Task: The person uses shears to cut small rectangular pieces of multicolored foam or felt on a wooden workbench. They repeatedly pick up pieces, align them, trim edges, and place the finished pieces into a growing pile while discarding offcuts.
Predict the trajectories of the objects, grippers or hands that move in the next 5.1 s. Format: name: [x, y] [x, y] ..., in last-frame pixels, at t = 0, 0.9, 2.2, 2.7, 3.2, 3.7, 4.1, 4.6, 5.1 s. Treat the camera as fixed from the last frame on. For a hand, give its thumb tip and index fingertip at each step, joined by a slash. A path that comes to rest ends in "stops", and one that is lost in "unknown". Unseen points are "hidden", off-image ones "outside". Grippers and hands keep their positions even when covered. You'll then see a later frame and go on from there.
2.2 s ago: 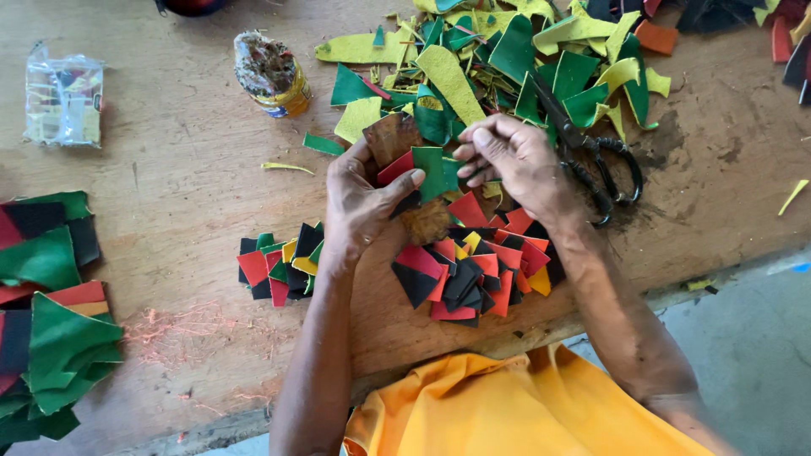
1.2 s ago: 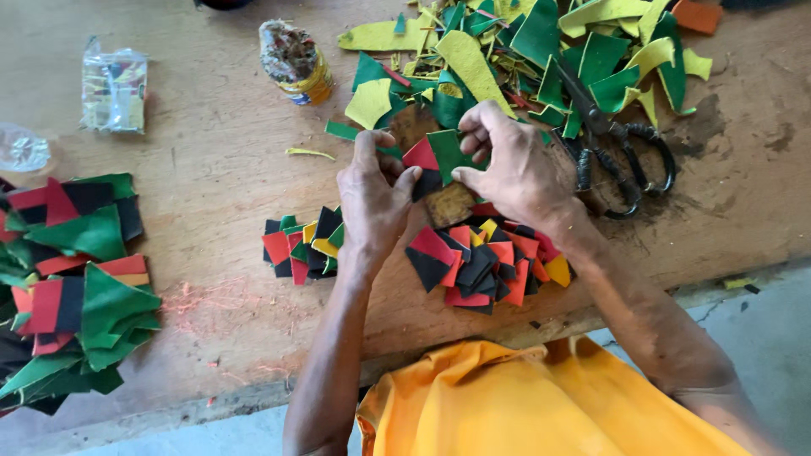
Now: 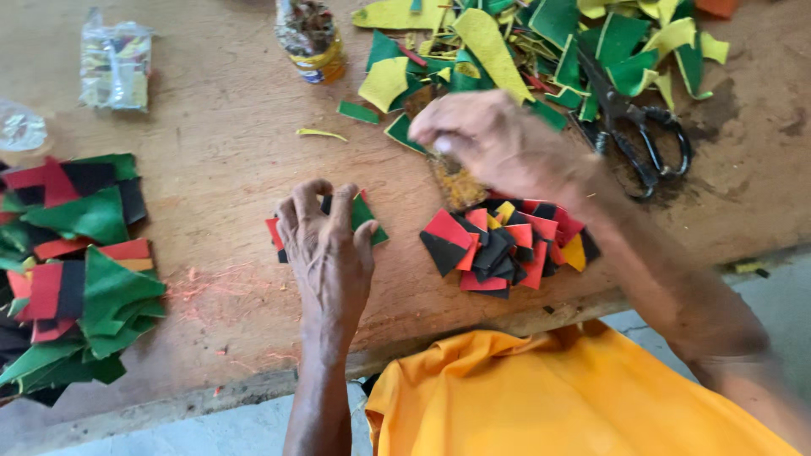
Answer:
rusty brown flat plate: [451, 171] [451, 171] [483, 136] [488, 134] [475, 138] [482, 144] [477, 128] [465, 119] [473, 120]
red and black patch: [446, 241] [461, 151] [474, 142] [478, 143] [462, 147] [463, 154] [448, 142] [440, 131] [448, 130]
small green triangular piece: hidden hidden hidden hidden hidden hidden hidden [581, 83] [562, 86]
left hand: [371, 230]/[353, 190] [415, 153]/[408, 156] [456, 155]/[446, 120] [432, 131]/[446, 119] [438, 153]/[428, 125] [432, 154]/[430, 134] [436, 151]/[403, 135] [416, 140]/[414, 126] [440, 153]/[430, 127]
right hand: [435, 142]/[416, 133] [477, 163]/[476, 145] [492, 145]/[491, 127] [497, 144]/[500, 128] [492, 155]/[486, 128] [481, 161]/[479, 148] [587, 85]/[574, 83] [579, 85]/[591, 63] [562, 92]/[572, 81]

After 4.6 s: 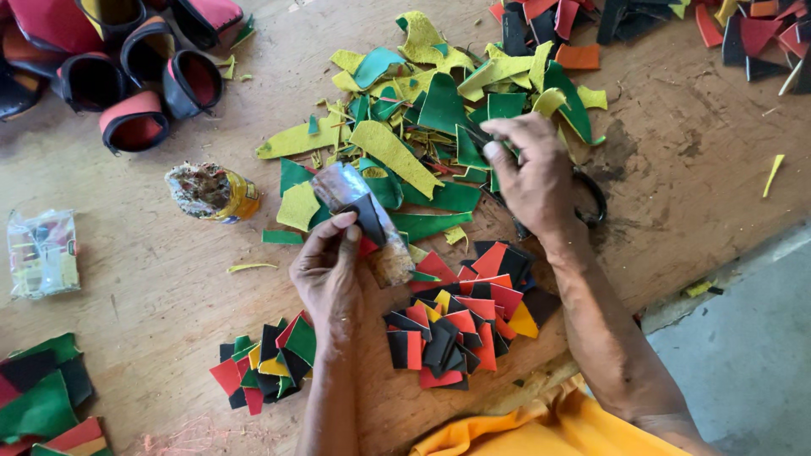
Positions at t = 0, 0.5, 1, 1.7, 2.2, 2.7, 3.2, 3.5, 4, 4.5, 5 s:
rusty brown flat plate: [364, 225] [373, 221] [338, 215] [362, 217] [371, 218] [379, 218] [384, 220] [385, 220] [324, 223] [311, 237] [330, 242]
red and black patch: [361, 224] [369, 219] [334, 217] [357, 218] [367, 218] [375, 222] [378, 228] [380, 229] [317, 227] [306, 237] [325, 242]
small green triangular piece: [485, 142] [470, 149] [468, 153] [425, 191] [414, 213] [407, 224] [409, 229] [414, 228] [455, 162] [460, 156] [444, 154]
left hand: [351, 228]/[345, 216] [377, 233]/[362, 212] [343, 225]/[325, 209] [368, 228]/[351, 209] [382, 227]/[363, 218] [389, 232]/[372, 214] [403, 235]/[376, 219] [405, 238]/[379, 222] [339, 230]/[314, 225] [314, 247]/[301, 238] [332, 248]/[318, 236]
right hand: [484, 143]/[487, 123] [471, 152]/[477, 141] [463, 173]/[464, 140] [431, 210]/[419, 182] [416, 219]/[419, 201] [410, 231]/[427, 211] [412, 228]/[427, 221] [413, 215]/[426, 217] [464, 158]/[468, 141] [475, 158]/[476, 142] [436, 205]/[444, 172]

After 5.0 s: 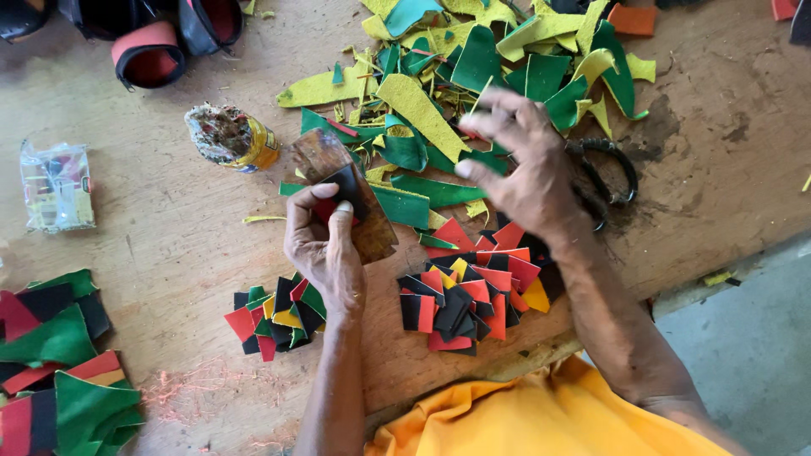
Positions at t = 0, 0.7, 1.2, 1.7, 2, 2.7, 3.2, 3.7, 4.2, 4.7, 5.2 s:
rusty brown flat plate: [345, 196] [342, 196] [350, 190] [365, 187] [374, 187] [381, 188] [396, 186] [401, 187] [401, 186] [397, 187] [330, 195]
red and black patch: [340, 196] [336, 196] [344, 192] [362, 187] [369, 187] [376, 188] [390, 190] [394, 188] [394, 188] [389, 187] [325, 195]
small green scrap piece: hidden [448, 188] [465, 143] [463, 156] [462, 157] [460, 163] [440, 187] [429, 181] [429, 181] [427, 176] [484, 135]
left hand: [346, 203]/[332, 190] [342, 201]/[330, 193] [353, 199]/[340, 184] [370, 196]/[356, 181] [380, 195]/[367, 180] [386, 197]/[375, 179] [401, 200]/[389, 180] [406, 197]/[393, 177] [407, 199]/[394, 177] [403, 198]/[389, 176] [320, 205]/[316, 196]
right hand: [458, 166]/[470, 132] [435, 204]/[446, 182] [477, 147]/[465, 144] [466, 162]/[471, 118] [465, 163]/[470, 125] [468, 160]/[461, 143] [445, 187]/[442, 163] [432, 185]/[430, 153] [430, 189]/[423, 163] [430, 190]/[428, 157] [488, 137]/[481, 114]

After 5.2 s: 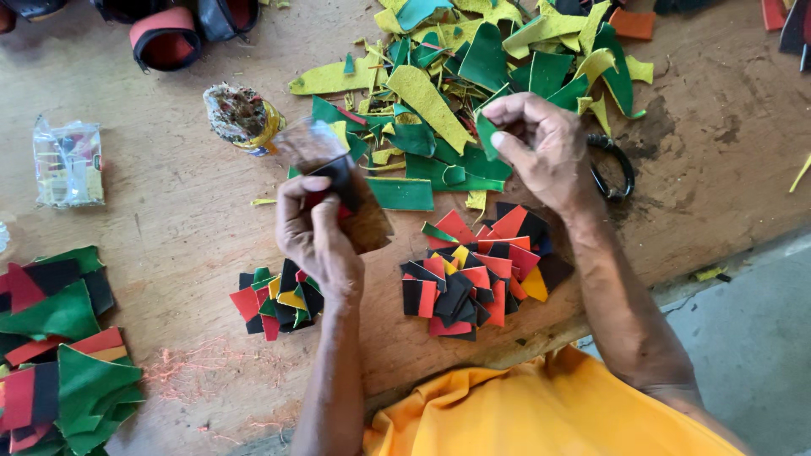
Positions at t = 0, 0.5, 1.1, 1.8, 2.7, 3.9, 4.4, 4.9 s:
rusty brown flat plate: [336, 186] [309, 193] [326, 203] [384, 204] [408, 205] [427, 189] stops
red and black patch: [331, 186] [302, 197] [319, 200] [387, 200] [414, 200] [420, 190] stops
green piece with curled yellow edge: [569, 92] [569, 92] [569, 92] [569, 92] [584, 126] [460, 182] stops
large black shears: [601, 158] [601, 158] [601, 158] [545, 169] [637, 197] stops
left hand: [325, 196]/[322, 186] [303, 206]/[293, 195] [319, 212]/[312, 202] [375, 211]/[376, 201] [400, 210]/[402, 193] [435, 202]/[421, 180] stops
right hand: [493, 135]/[486, 112] [419, 173]/[399, 127] [408, 209]/[386, 195] [526, 182]/[539, 146] [563, 123]/[572, 109] [465, 193]/[461, 163] [465, 192]/[460, 169] [468, 196]/[462, 179]

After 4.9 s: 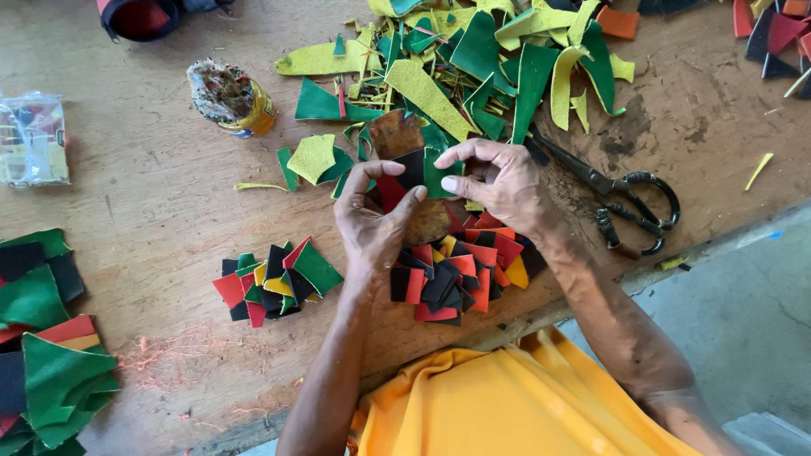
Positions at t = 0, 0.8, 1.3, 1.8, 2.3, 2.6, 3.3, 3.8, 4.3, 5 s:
rusty brown flat plate: [409, 176] [413, 180] [405, 183] [409, 178] [430, 189] stops
red and black patch: [402, 179] [403, 181] [395, 184] [400, 180] [419, 172] stops
green piece with curled yellow edge: [442, 171] [442, 177] [437, 180] [440, 172] [446, 167] [435, 173] [414, 156] [409, 105] [411, 73] [408, 72]
large black shears: [603, 185] [603, 185] [603, 185] [603, 185] [603, 185] [578, 165] [561, 175] [476, 193] [465, 204] [462, 205]
left hand: [420, 190]/[398, 171] [424, 195]/[373, 152] [422, 193]/[366, 146] [422, 187]/[377, 140] [435, 188]/[428, 176] [417, 177]/[417, 161] [397, 172]/[396, 141] [402, 128]/[394, 102] [408, 103]/[393, 57] [406, 102]/[390, 54]
right hand: [448, 183]/[443, 166] [445, 188]/[448, 139] [483, 138]/[454, 136] [446, 179]/[451, 149] [498, 173]/[510, 141] [542, 159]/[554, 140] [560, 196]/[558, 177] [460, 234]/[463, 213] [442, 240]/[453, 220] [440, 234]/[454, 222]

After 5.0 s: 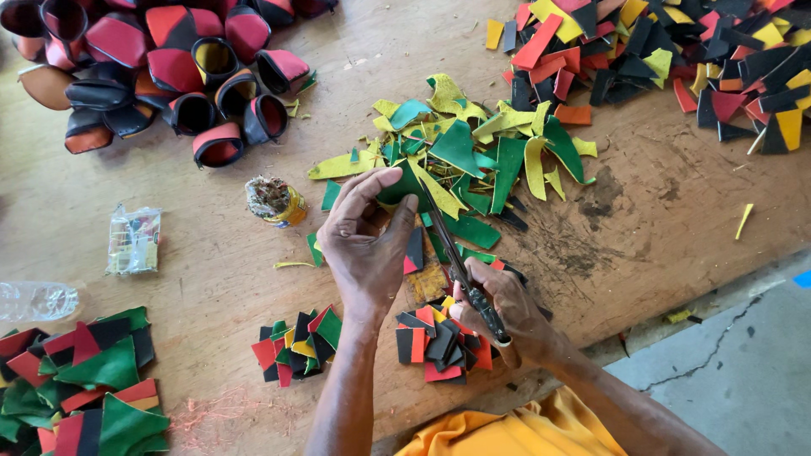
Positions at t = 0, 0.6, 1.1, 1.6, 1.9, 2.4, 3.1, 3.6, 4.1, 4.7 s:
green piece with curled yellow edge: [403, 185] [405, 185] [407, 186] [414, 192] [415, 193] [417, 197] [420, 202] [422, 202] [420, 207] [481, 234]
large black shears: [463, 279] [462, 275] [465, 277] [466, 272] [466, 271] [466, 273] [465, 270] [466, 270] [516, 202] [539, 192]
left hand: [411, 201]/[396, 170] [414, 200]/[396, 170] [416, 203]/[401, 174] [425, 210]/[412, 178] [428, 211]/[412, 178] [427, 216]/[413, 182] [431, 220]/[418, 186] [432, 219]/[421, 187] [428, 222]/[418, 192] [449, 264]/[431, 233]
right hand: [453, 306]/[465, 295] [453, 300]/[464, 294] [459, 292]/[470, 290] [458, 294]/[464, 286] [465, 287]/[469, 285] [449, 303]/[452, 276] [454, 284]/[461, 281] [457, 283]/[463, 278] [508, 219]/[528, 219] [480, 241]/[476, 224]

